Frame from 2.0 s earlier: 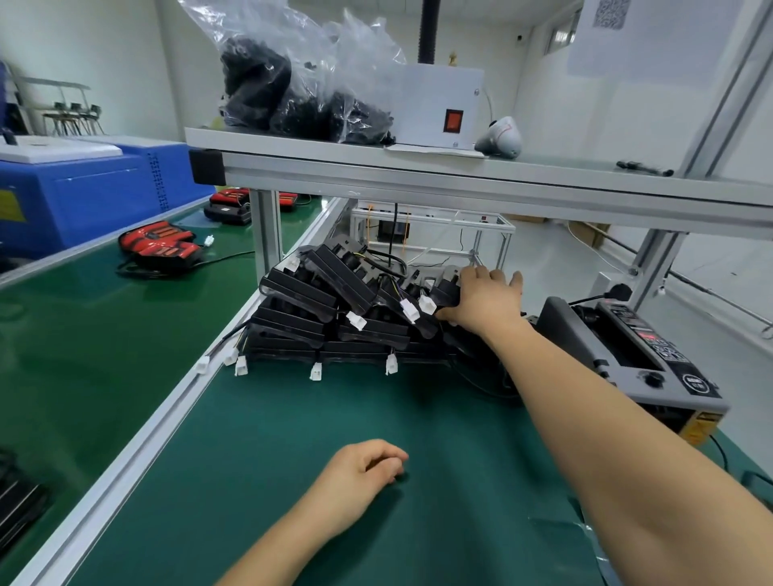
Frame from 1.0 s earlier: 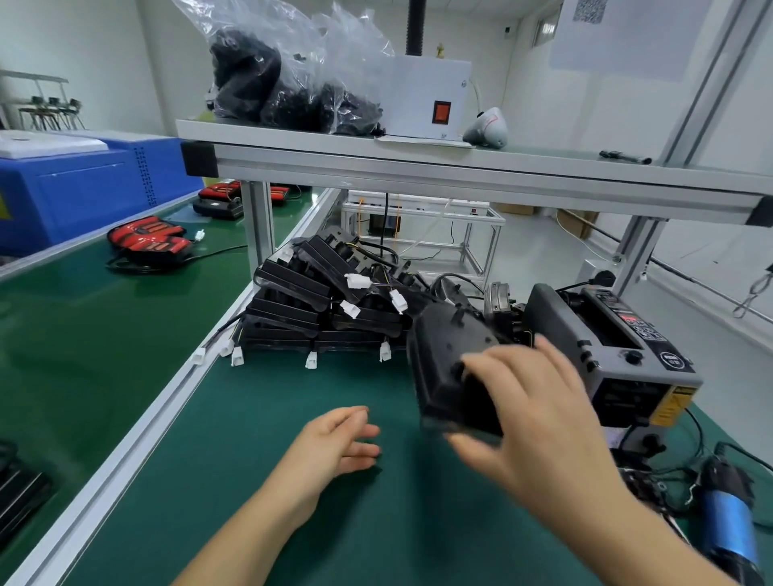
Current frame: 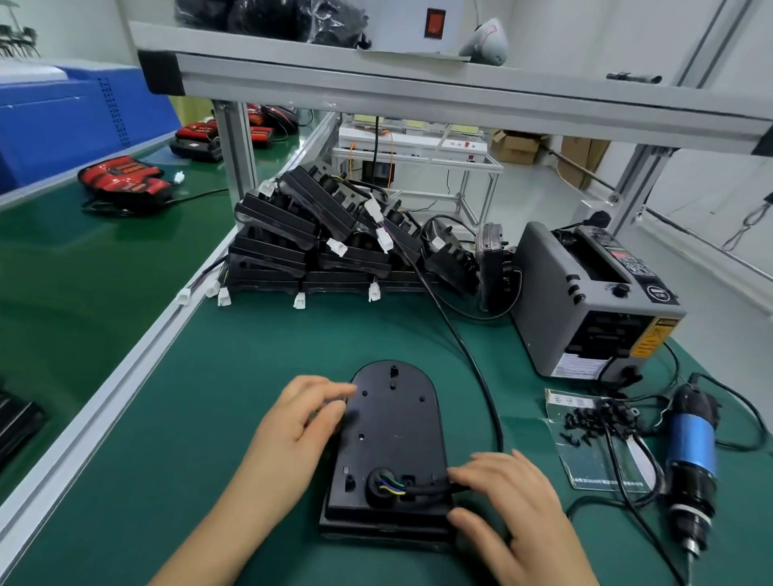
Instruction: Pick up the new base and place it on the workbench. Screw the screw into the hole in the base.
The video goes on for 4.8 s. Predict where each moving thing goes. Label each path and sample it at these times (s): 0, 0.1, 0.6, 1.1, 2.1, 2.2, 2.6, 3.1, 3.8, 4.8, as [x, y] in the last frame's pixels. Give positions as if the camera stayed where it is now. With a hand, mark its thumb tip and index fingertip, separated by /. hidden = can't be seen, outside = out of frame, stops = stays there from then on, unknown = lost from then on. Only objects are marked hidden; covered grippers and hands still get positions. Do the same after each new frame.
small black cable clamp: hidden hidden hidden hidden hidden hidden hidden hidden [606, 410] [426, 495]
left hand: [343, 404]/[364, 389] [379, 442]/[389, 439] [399, 500]/[416, 469] [388, 482]/[404, 473] [416, 506]/[421, 502] [415, 507]/[422, 502] [418, 507]/[423, 502] [416, 505]/[423, 501] [415, 505]/[423, 503] [419, 503]/[416, 499]
right hand: [454, 493]/[448, 463] [456, 497]/[445, 468] [439, 493]/[429, 490] [432, 487]/[432, 491] [513, 447]/[504, 438] [580, 423]/[564, 418] [623, 413]/[627, 419] [624, 426]/[618, 420] [616, 421]/[603, 407] [430, 511]/[432, 505]

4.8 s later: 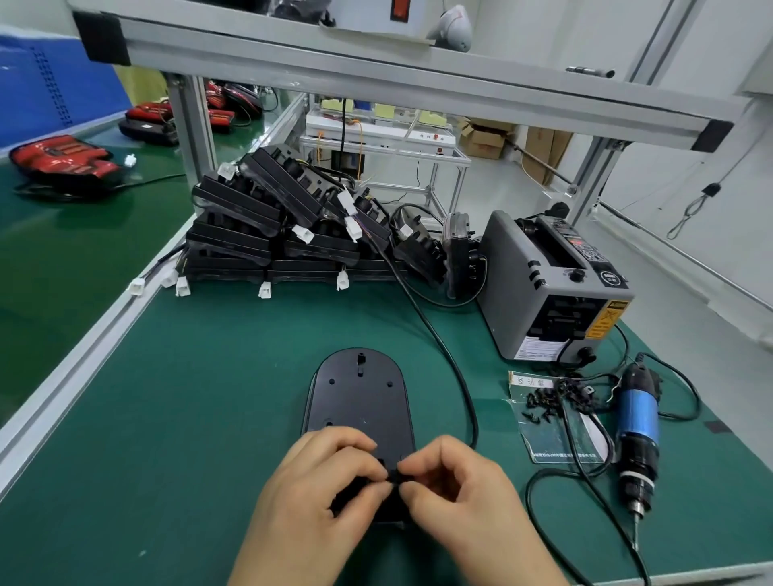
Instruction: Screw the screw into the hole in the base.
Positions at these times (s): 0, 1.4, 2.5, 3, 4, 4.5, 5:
small black cable clamp: [394, 476] [381, 470] [379, 466] [382, 466] [379, 470] stops
left hand: [387, 483]/[384, 479] [375, 474]/[376, 471] [376, 475]/[380, 467] [378, 449]/[373, 474] stops
right hand: [398, 491]/[399, 484] [379, 484]/[389, 467] [376, 474]/[391, 472] [376, 487]/[386, 471] [527, 401]/[528, 407] [386, 462]/[399, 475] [374, 455]/[396, 464]

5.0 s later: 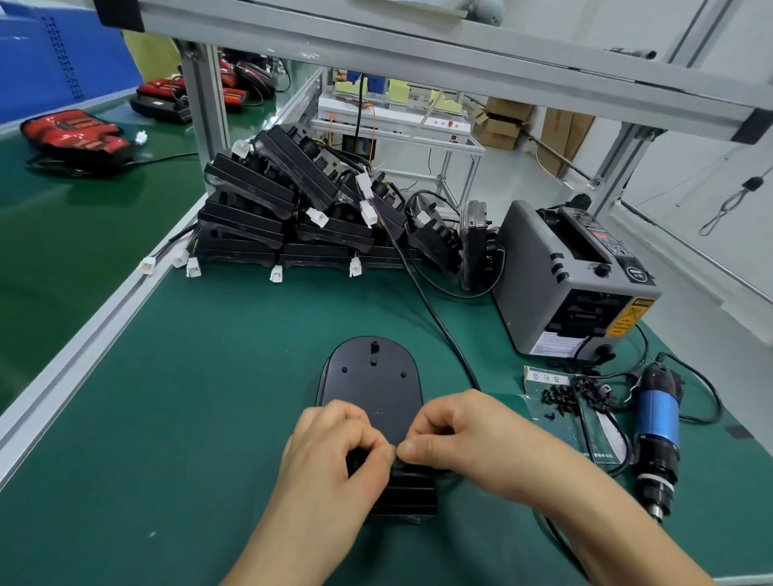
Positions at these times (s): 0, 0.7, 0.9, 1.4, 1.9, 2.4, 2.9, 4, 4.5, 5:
left hand: [389, 444]/[386, 471] [386, 445]/[384, 471] [388, 456]/[385, 473] [386, 446]/[384, 472] [385, 449]/[383, 479] [385, 460]/[386, 478] [395, 480]/[393, 477] [380, 478]/[381, 468] [413, 506]/[381, 461] [407, 474]/[390, 462]
right hand: [389, 447]/[411, 457] [389, 449]/[403, 455] [386, 446]/[401, 447] [386, 442]/[398, 452] [383, 439]/[394, 441] [384, 457]/[389, 446] [382, 453]/[402, 461] [382, 454]/[397, 450] stops

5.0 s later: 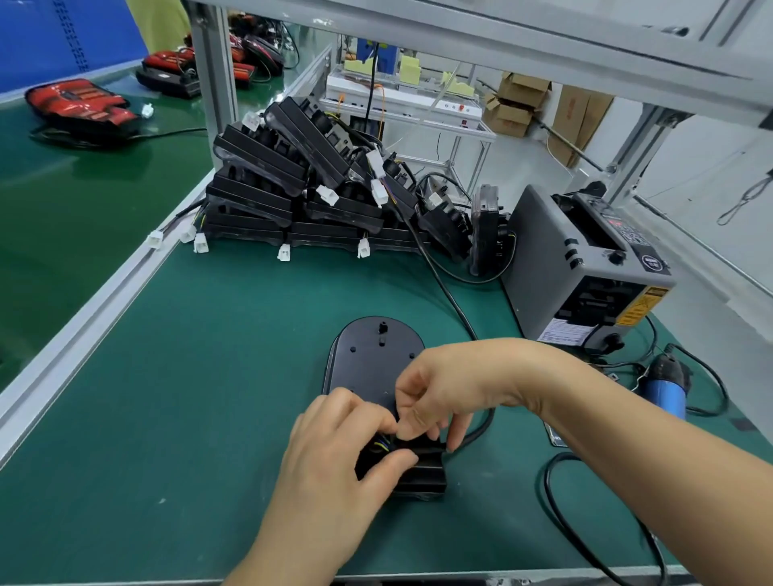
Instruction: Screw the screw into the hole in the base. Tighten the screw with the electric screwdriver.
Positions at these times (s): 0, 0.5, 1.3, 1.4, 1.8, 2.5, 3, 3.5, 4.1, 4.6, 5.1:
blue and black electric screwdriver: [664, 400] [664, 400] [664, 400] [664, 400] [678, 429] [772, 336] hidden [498, 265] [500, 267] [492, 265] [481, 265]
left hand: [417, 451]/[399, 439] [375, 449]/[392, 445] stops
right hand: [391, 432]/[406, 427] [395, 430]/[410, 431] [509, 335]/[516, 349] [596, 330]/[609, 344] [641, 401]/[672, 417] [753, 281]/[692, 299] [554, 212]/[535, 214] [496, 220]/[491, 219] [498, 218]/[492, 214] [479, 222]/[474, 211] [452, 237]/[458, 225]

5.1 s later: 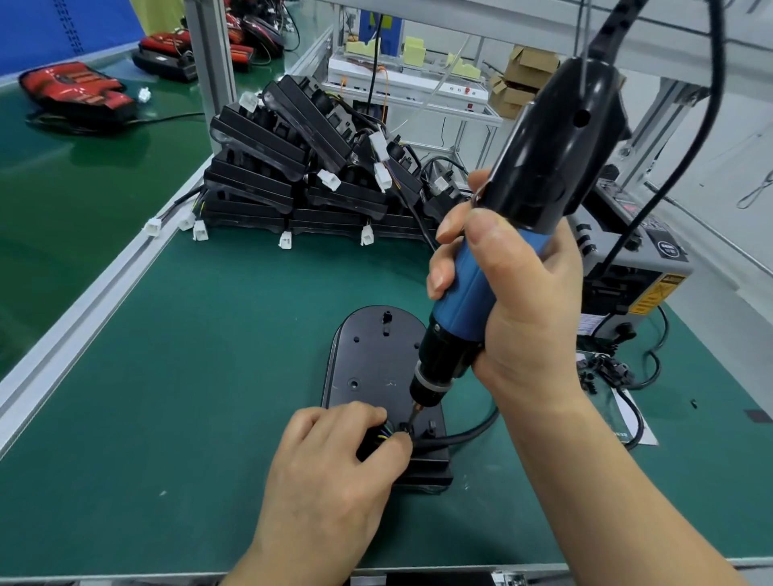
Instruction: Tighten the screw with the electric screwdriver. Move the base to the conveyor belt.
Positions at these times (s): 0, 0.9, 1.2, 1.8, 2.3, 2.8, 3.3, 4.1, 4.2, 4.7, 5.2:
blue and black electric screwdriver: hidden [754, 339] [716, 383] [664, 400] [663, 406] [670, 402] stops
small piece of clear tape: hidden hidden hidden hidden hidden hidden hidden [551, 298] [494, 314] [355, 373] [347, 375]
left hand: [378, 440]/[397, 435] [376, 439]/[397, 435] [387, 442]/[406, 429] [388, 445]/[407, 433] [391, 445]/[409, 432] [389, 447]/[409, 432] [388, 447]/[406, 433] [404, 452]/[408, 440] [404, 448]/[406, 443] [333, 378]/[341, 333] [332, 380]/[340, 337]
right hand: [461, 219]/[468, 207] [770, 272]/[736, 286] [725, 333]/[710, 353] [656, 354]/[655, 389] [659, 359]/[684, 384] [625, 286]/[615, 294] [622, 289]/[641, 306] [554, 297]/[550, 307] [496, 308]/[499, 320] [362, 367]/[376, 379] [349, 372]/[362, 382]

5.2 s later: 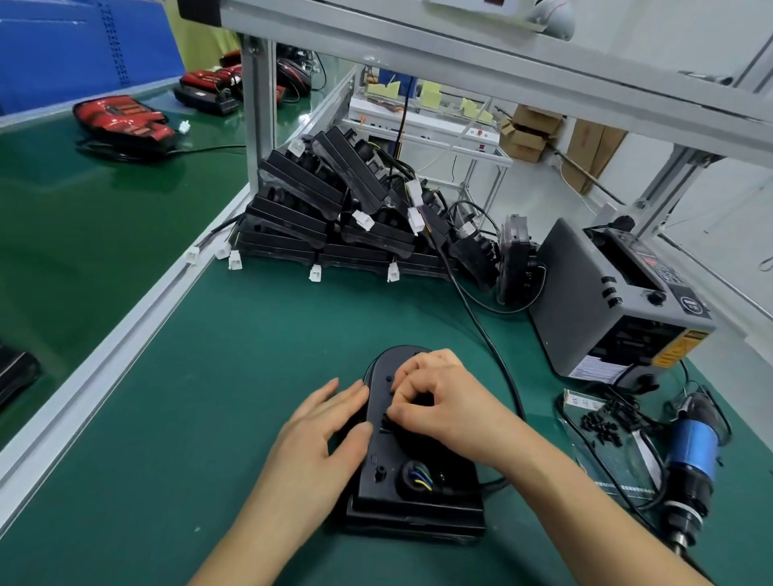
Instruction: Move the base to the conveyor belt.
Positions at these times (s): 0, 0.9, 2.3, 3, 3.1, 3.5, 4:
left hand: [366, 420]/[375, 376] [359, 422]/[383, 396] [319, 474]/[387, 423] [349, 417]/[398, 378] [350, 384]/[373, 343] [340, 436]/[306, 477] [356, 418]/[331, 471]
right hand: [383, 413]/[398, 425] [382, 414]/[394, 420] [479, 311]/[476, 298] [426, 281]/[418, 271] [399, 315]/[387, 305] [378, 387]/[357, 361] [453, 444]/[467, 415]

